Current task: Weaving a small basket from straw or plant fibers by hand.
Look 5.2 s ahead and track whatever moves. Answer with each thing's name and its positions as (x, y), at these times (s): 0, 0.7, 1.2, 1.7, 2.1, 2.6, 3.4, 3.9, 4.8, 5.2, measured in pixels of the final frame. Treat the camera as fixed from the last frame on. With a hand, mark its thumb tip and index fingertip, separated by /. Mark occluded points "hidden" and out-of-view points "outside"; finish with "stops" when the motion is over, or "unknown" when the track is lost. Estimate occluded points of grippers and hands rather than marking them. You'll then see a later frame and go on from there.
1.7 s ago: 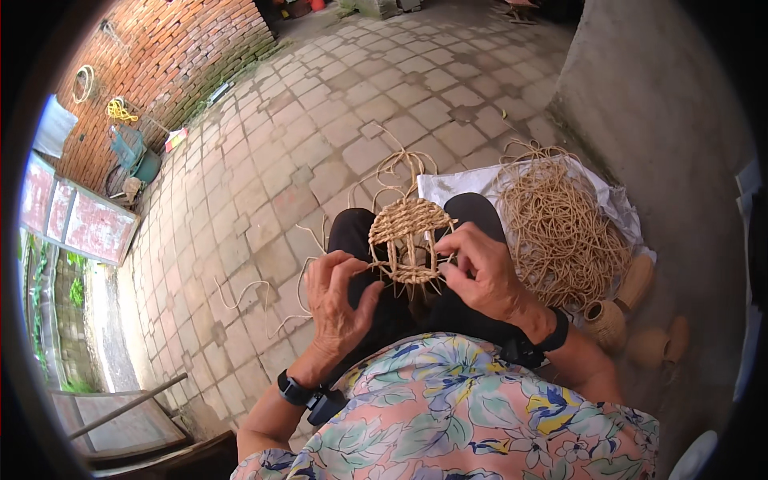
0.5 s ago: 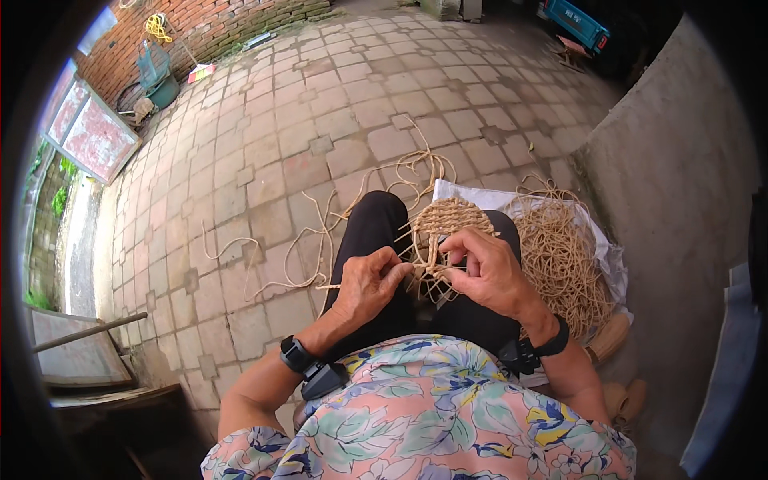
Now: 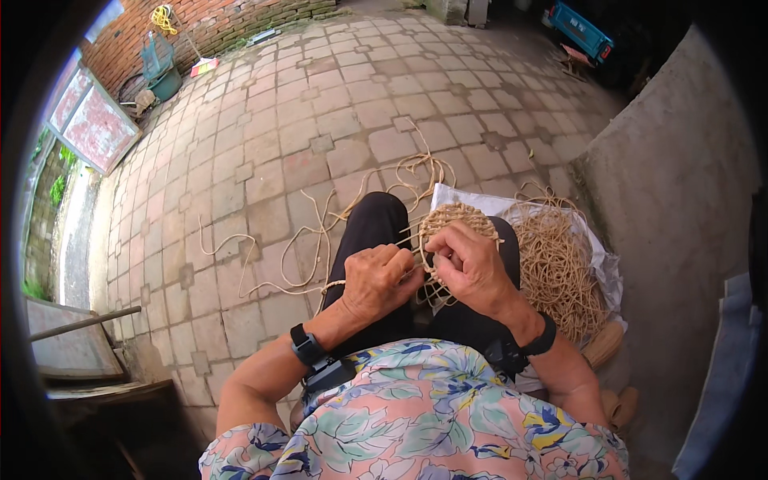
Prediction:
partly woven straw basket: (456, 235) (454, 237) (451, 239) (438, 239) (436, 234) (441, 238) (433, 238) (440, 245) (449, 242) (449, 247)
twisted straw weaving cord: (331, 284) (343, 272) (346, 273) (337, 273) (401, 259) (341, 225) (348, 277) (318, 287) (357, 305) (351, 325)
left hand: (414, 267)/(405, 267) (419, 269)/(425, 264) (413, 266)/(420, 270) (403, 268)/(406, 268) (402, 258)/(404, 257) (285, 185)/(281, 173) (390, 254)/(386, 232) (238, 265)/(242, 257) (151, 250)/(157, 255) (262, 232)/(265, 223)
right hand: (438, 255)/(434, 246) (441, 258)/(442, 248) (419, 257)/(432, 253) (406, 276)/(412, 269) (408, 272)/(411, 260) (401, 273)/(404, 262) (404, 286)/(403, 278) (411, 290)/(410, 283) (437, 265)/(434, 268) (387, 310)/(381, 302)

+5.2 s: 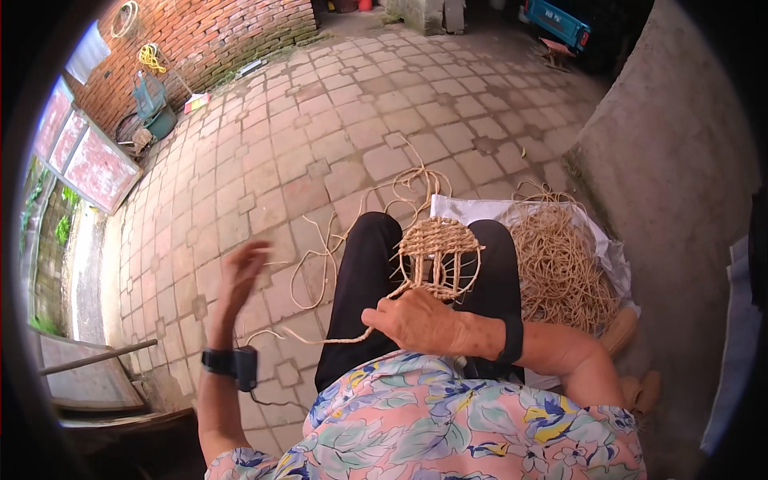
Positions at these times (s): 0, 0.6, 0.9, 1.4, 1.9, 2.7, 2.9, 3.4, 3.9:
partly woven straw basket: (439, 256) (440, 258) (435, 257) (409, 244) (428, 248) (432, 241) (436, 238) (426, 243) (433, 235)
twisted straw weaving cord: (354, 340) (359, 339) (355, 342) (414, 295) (454, 278) (382, 265) (382, 263) hidden hidden
left hand: (264, 260)/(266, 252) (402, 287)/(410, 278) (403, 287)/(407, 278) (373, 260)/(372, 249) (384, 267)/(380, 253) (393, 264)/(378, 248) (393, 272)/(378, 253) (391, 275)/(380, 256) (391, 274)/(387, 258)
right hand: (387, 322)/(380, 315) (394, 335)/(392, 324) (395, 341)/(406, 324) (416, 348)/(397, 321) (466, 301)/(462, 296) (401, 265)/(395, 256) (391, 276)/(395, 262) (374, 287)/(375, 273) (385, 268)/(388, 255)

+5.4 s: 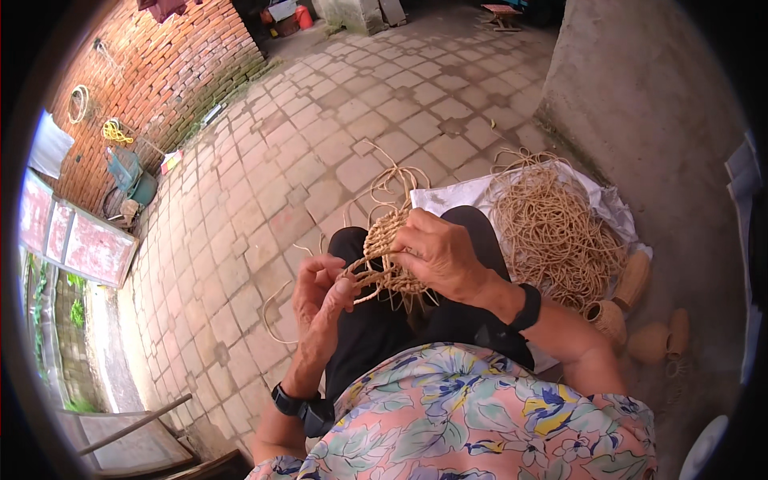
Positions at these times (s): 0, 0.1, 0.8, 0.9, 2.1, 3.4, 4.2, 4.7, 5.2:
partly woven straw basket: (395, 252) (392, 250) (400, 248) (400, 248) (414, 250) (399, 241) stops
twisted straw weaving cord: (364, 264) (368, 290) (371, 298) (370, 298) (466, 241) (425, 281) (476, 279) (453, 294) (461, 304)
left hand: (349, 280)/(339, 258) (356, 284)/(347, 264) (362, 267)/(361, 267) (362, 266)/(362, 267) (416, 266)/(412, 241) (421, 267)/(416, 266) (420, 285)/(402, 248) (395, 292)/(364, 267) (398, 294)/(368, 269)
right hand: (401, 256)/(407, 249) (400, 257)/(404, 253) (411, 256)/(392, 232) (409, 253)/(391, 232) (489, 236)/(488, 229) (441, 313)/(423, 282) (519, 277)/(515, 275) (451, 288)/(467, 287) (453, 292)/(456, 277)

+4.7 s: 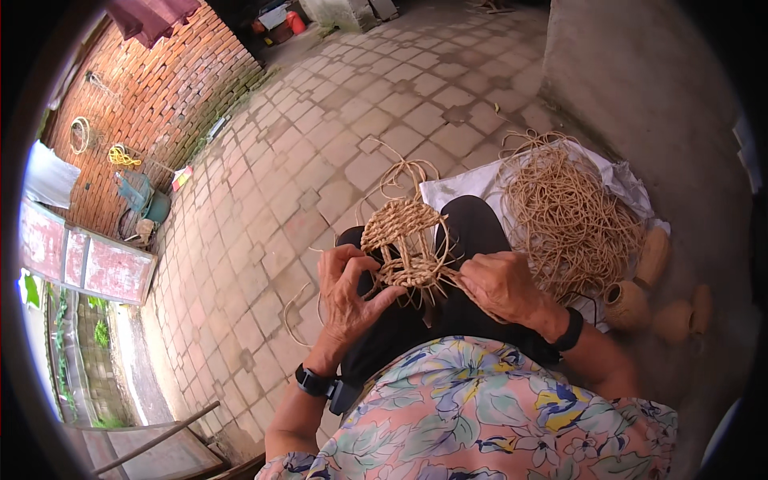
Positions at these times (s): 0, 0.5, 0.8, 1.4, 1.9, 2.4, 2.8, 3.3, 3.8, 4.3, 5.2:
twisted straw weaving cord: (462, 288) (471, 298) (492, 271) (494, 272) (480, 276) (484, 278) (492, 276) (462, 269) (460, 278) (424, 216) (470, 236)
left hand: (402, 291)/(369, 267) (405, 292)/(374, 270) (408, 293)/(376, 270) (411, 292)/(379, 271) (407, 295)/(374, 274) (408, 296)/(376, 272) (410, 289)/(379, 265) (407, 293)/(399, 269) (405, 297)/(395, 274) (432, 286)/(425, 261) (437, 274)/(432, 264)
right hand: (460, 282)/(476, 280) (463, 286)/(465, 270) (583, 253)/(582, 248) (594, 243)/(601, 247) (496, 255)/(501, 255) (492, 253)/(491, 252) (578, 241)/(581, 235) (480, 274)/(481, 273) (479, 290)/(482, 286) (429, 238)/(432, 229) (435, 286)/(439, 271)

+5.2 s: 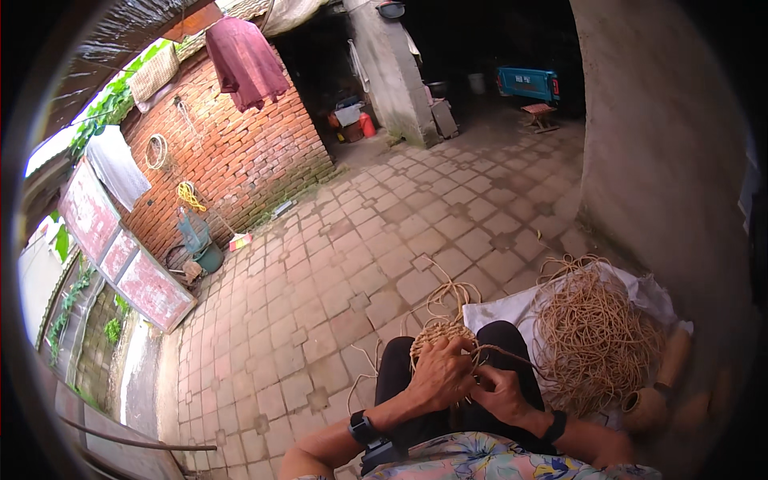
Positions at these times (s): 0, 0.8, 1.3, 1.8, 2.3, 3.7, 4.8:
twisted straw weaving cord: (500, 352) (505, 345) (499, 345) (512, 374) (507, 370) (481, 332) (461, 343)
left hand: (469, 380)/(466, 372) (479, 369)/(477, 360) (484, 371)/(486, 358) (472, 376)/(476, 370) (466, 369)/(468, 365) (459, 341)/(454, 338) (449, 360)/(460, 333)
right hand: (465, 389)/(470, 378) (477, 380)/(486, 373) (492, 372)/(497, 372) (576, 384)/(580, 377) (545, 363)/(544, 364) (500, 334)/(497, 308) (469, 359)/(474, 354)

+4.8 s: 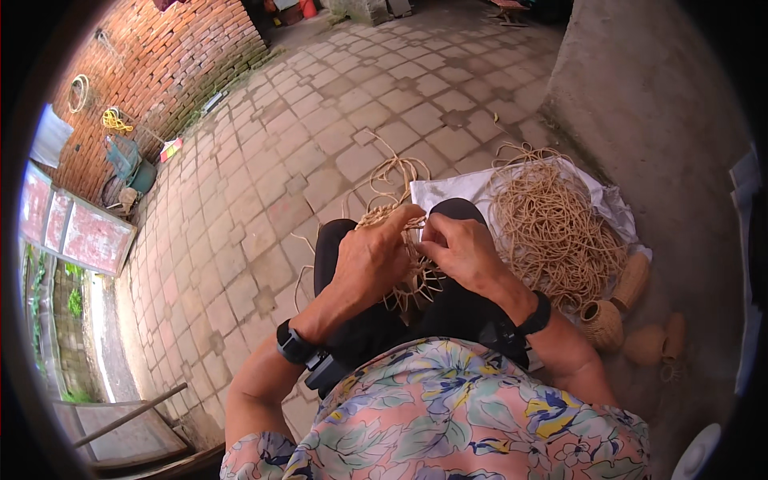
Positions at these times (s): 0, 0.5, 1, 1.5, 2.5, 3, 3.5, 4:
twisted straw weaving cord: (416, 226) (388, 249) (341, 268) (347, 273) (387, 279) (386, 273) (467, 226) (362, 238)
left hand: (403, 247)/(415, 213) (374, 247)/(366, 228) (316, 251)/(312, 245) (319, 256)/(314, 250) (386, 286)/(391, 270) (384, 281)/(391, 264) (392, 285)/(406, 272) (353, 248)/(361, 246)
right hand: (427, 245)/(432, 239) (416, 250)/(399, 243) (441, 248)/(424, 233) (438, 267)/(422, 260) (409, 243)/(412, 243) (405, 258)/(415, 256) (399, 266)/(412, 261) (436, 219)/(441, 205)

